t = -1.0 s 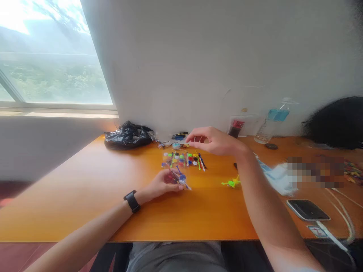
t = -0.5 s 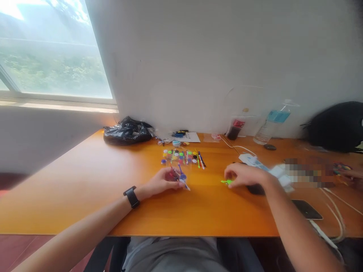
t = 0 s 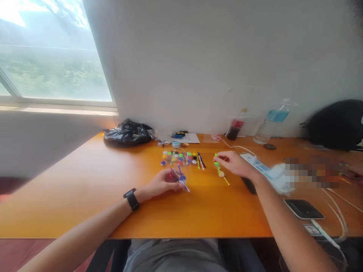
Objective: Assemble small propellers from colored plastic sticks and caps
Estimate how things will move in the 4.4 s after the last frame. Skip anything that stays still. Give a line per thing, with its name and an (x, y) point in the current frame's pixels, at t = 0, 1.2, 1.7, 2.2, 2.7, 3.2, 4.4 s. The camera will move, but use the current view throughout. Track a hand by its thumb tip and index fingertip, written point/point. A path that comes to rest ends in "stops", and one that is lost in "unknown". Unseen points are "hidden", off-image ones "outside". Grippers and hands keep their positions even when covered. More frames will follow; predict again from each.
green plastic propeller: (217, 164) (187, 132) (181, 147) (178, 175) stops
yellow plastic propeller: (221, 174) (225, 174) (225, 174) (225, 174) (225, 174) (225, 174) (233, 189)
right hand: (214, 158)/(218, 164) (191, 132)/(188, 132) (184, 145)/(180, 148) (187, 146)/(183, 146) (219, 167)/(220, 163) (221, 174)/(216, 166) (241, 201)/(229, 190)

